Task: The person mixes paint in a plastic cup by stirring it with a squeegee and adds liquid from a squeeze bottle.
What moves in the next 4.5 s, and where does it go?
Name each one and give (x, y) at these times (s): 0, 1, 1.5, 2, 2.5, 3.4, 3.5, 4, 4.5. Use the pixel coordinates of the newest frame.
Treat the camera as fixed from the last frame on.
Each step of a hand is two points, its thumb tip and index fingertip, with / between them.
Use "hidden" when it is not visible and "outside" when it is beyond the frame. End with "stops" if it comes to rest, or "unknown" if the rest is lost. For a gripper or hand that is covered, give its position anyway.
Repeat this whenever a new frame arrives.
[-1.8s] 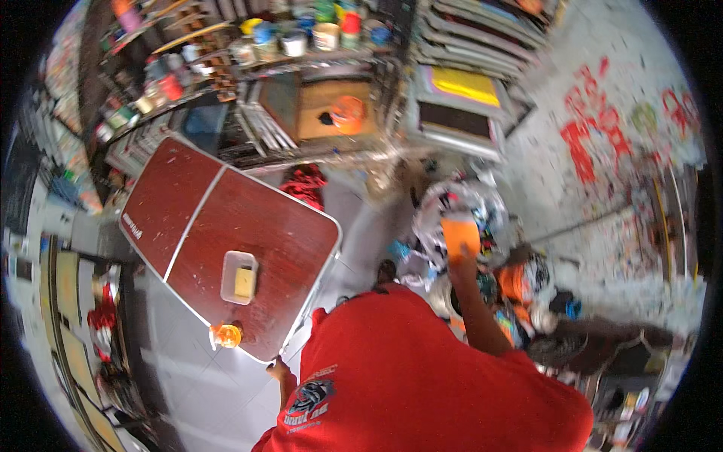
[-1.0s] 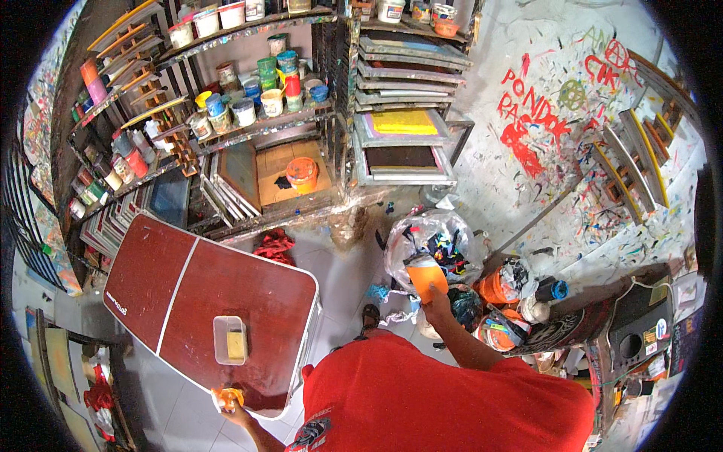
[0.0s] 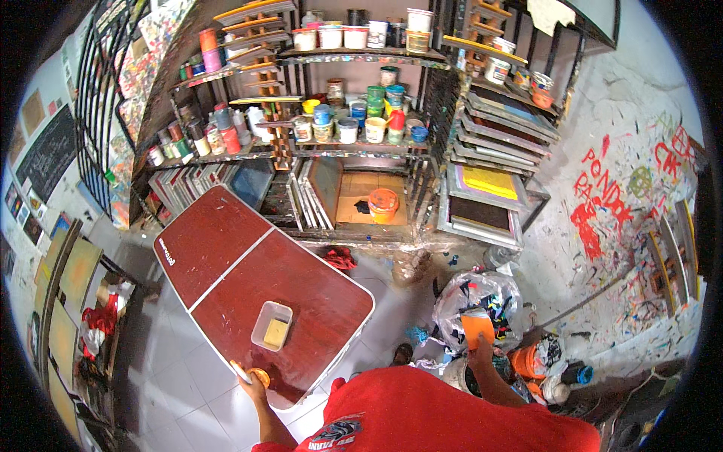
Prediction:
orange plastic scraper: (477, 328) (494, 339) (508, 348) (499, 373) (501, 375) (512, 373) (511, 375) (525, 365) (530, 365)
orange spray bottle with white trigger: (255, 376) (367, 319) (467, 328) (473, 354) (474, 354) (496, 355) (496, 354) (494, 351) (497, 348)
left hand: (251, 375)/(239, 365) (358, 313)/(355, 298) (482, 324)/(492, 315) (498, 361)/(495, 356) (497, 362)/(494, 355) (520, 361)/(514, 355) (520, 362)/(514, 356) (517, 359)/(512, 352) (519, 358)/(511, 350)
right hand: (479, 335)/(480, 332) (494, 347)/(495, 342) (508, 356)/(505, 355) (499, 378)/(498, 377) (499, 381)/(499, 381) (510, 378)/(508, 378) (508, 379)/(507, 379) (522, 382)/(526, 373) (528, 381)/(533, 370)

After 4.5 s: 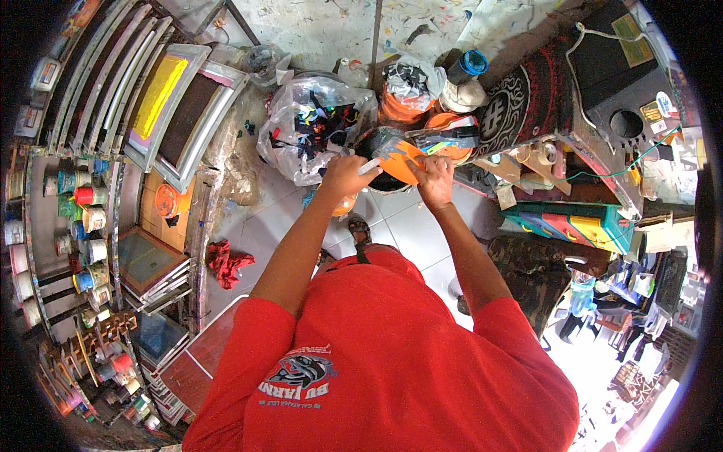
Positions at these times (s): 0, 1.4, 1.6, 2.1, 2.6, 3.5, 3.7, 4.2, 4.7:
orange plastic scraper: (399, 159) (410, 158) (409, 161) (431, 161) (424, 142) (429, 163) (418, 159) (405, 153) (407, 162)
orange spray bottle with white trigger: (346, 200) (347, 199) (344, 199) (272, 269) (238, 429) (281, 411) (287, 410) (287, 409) hidden
left hand: (379, 171)/(362, 170) (380, 173)/(365, 166) (378, 172)/(363, 164) (295, 223)/(275, 206) (234, 414)/(228, 409) (275, 412)/(273, 419) (292, 405)/(292, 412) (315, 352)/(311, 356) (288, 193)/(283, 192)
right hand: (419, 174)/(410, 159) (418, 161)/(417, 158) (418, 163)/(418, 160) (436, 170)/(428, 170) (422, 154)/(421, 142) (429, 172)/(432, 168) (422, 166)/(428, 167) (413, 162)/(419, 161) (411, 168)/(417, 172)

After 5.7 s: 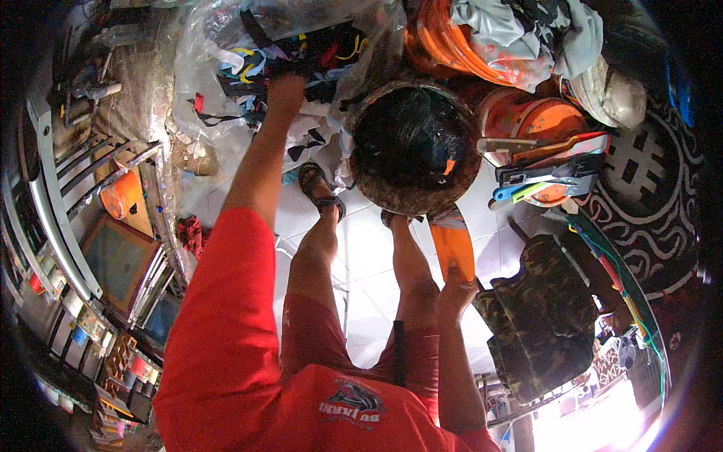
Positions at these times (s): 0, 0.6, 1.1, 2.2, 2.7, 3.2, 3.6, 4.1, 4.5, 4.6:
orange plastic scraper: (452, 243) (442, 241) (444, 243) (441, 234) (464, 250) (476, 284) (481, 291) (465, 283) (455, 275) (455, 276)
black cloth rag: (316, 51) (316, 51) (325, 48) (325, 53) (229, 73) (177, 88) (43, 142) (231, 121) (245, 99) (231, 100)
left hand: (300, 94)/(299, 79) (325, 78)/(332, 63) (324, 71)/(325, 60) (329, 71)/(321, 60) (206, 53)/(216, 59) (121, 89)/(128, 72) unknown
right hand: (453, 260)/(455, 260) (445, 250)/(446, 252) (446, 259)/(446, 259) (454, 241)/(442, 232) (463, 270)/(463, 264) (478, 307)/(472, 296) (481, 316)/(476, 301) (466, 305)/(461, 293) (458, 295)/(453, 287) (458, 296)/(454, 287)

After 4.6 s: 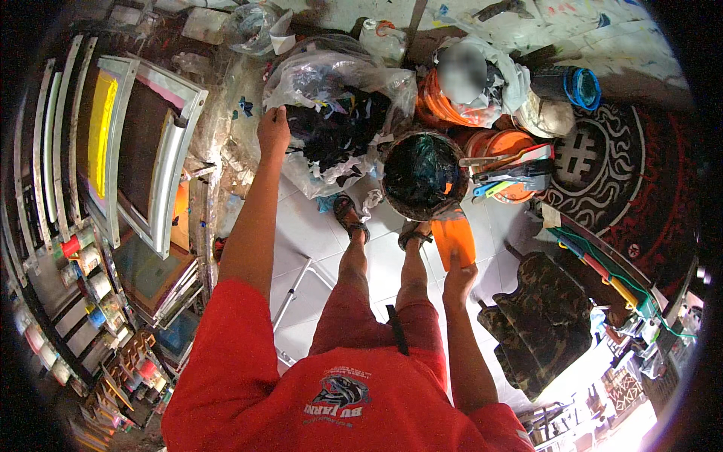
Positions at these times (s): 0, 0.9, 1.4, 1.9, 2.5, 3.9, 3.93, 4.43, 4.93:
orange plastic scraper: (453, 238) (452, 230) (452, 241) (452, 242) (444, 222) (519, 282) (520, 286) (575, 319) (575, 374)
black cloth rag: (320, 130) (303, 134) (343, 151) (334, 150) (323, 135) (208, 45) (193, 39) (41, 287) (387, 355)
left hand: (283, 105)/(279, 109) (206, 123)/(210, 120) (319, 150)/(316, 148) (368, 144)/(361, 135) (307, 122)/(301, 123) (79, 29)/(102, 22) (73, 35)/(93, 31) unknown
right hand: (456, 250)/(454, 249) (456, 243)/(454, 241) (453, 251)/(454, 250) (453, 254)/(455, 253) (447, 232)/(447, 233) (513, 307)/(520, 284) (516, 310)/(524, 286) (570, 341)/(578, 314) (569, 392)/(581, 363)

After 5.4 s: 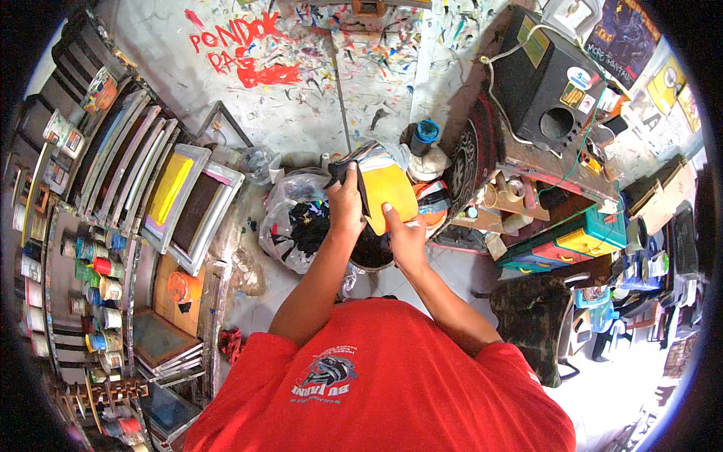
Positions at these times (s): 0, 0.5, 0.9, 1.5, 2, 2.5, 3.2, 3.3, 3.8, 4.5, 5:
orange plastic scraper: (385, 189) (414, 215) (393, 190) (407, 197) (389, 194) (390, 200) (398, 199) (397, 203) (389, 198) (387, 198) (387, 188)
black cloth rag: (345, 172) (333, 176) (355, 197) (349, 197) (347, 191) (351, 207) (356, 223) (357, 223) (343, 200) (349, 207) (360, 221)
left hand: (353, 164)/(363, 165) (309, 154)/(321, 169) (358, 181)/(369, 181) (326, 174)/(332, 184) (337, 185)/(352, 178) (341, 179)/(337, 186) (345, 196)/(361, 196) (352, 204)/(365, 205) (353, 196)/(352, 211) (356, 203)/(365, 205) (340, 200)/(351, 210)
right hand: (388, 207)/(384, 202) (424, 230)/(422, 220) (403, 201)/(400, 194) (419, 214)/(417, 206) (400, 208)/(397, 200) (400, 216)/(401, 206) (415, 187)/(409, 185) (410, 190)/(405, 190) (393, 190)/(389, 186) (392, 192)/(389, 187) (387, 202)/(388, 191)

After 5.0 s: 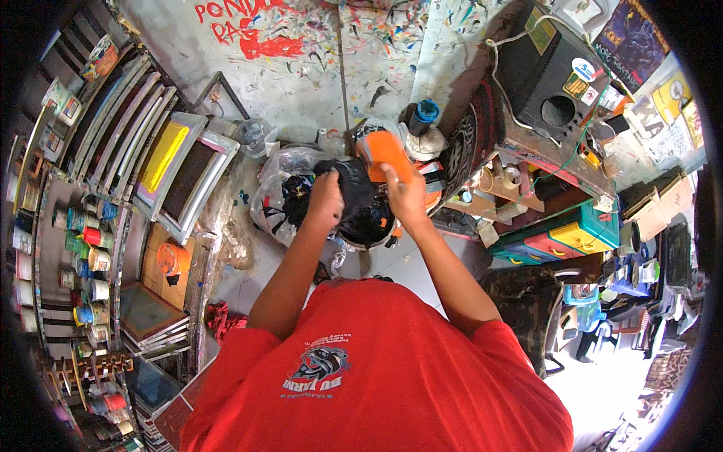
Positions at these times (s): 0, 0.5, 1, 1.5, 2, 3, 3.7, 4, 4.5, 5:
orange plastic scraper: (384, 156) (359, 189) (343, 187) (376, 172) (384, 160) (389, 179) (377, 168) (369, 162) (356, 54) (350, 138)
black cloth rag: (354, 190) (321, 183) (351, 227) (336, 159) (350, 200) (312, 180) (343, 175) (352, 213) (331, 125) (320, 169)
left hand: (335, 167)/(345, 178) (324, 177)/(329, 177) (334, 183)/(343, 176) (316, 170)/(328, 164) (333, 199)/(334, 207) (315, 164)/(312, 168) (349, 173)/(353, 173) (338, 163)/(344, 168) (324, 79)/(333, 93) (323, 152)/(323, 153)
right hand: (383, 170)/(385, 159) (381, 197)/(363, 183) (362, 200)/(350, 180) (393, 162)/(380, 165) (395, 154)/(391, 163) (401, 170)/(395, 172) (384, 157)/(379, 165) (403, 166)/(373, 166) (331, 177)/(351, 146) (339, 158)/(329, 124)

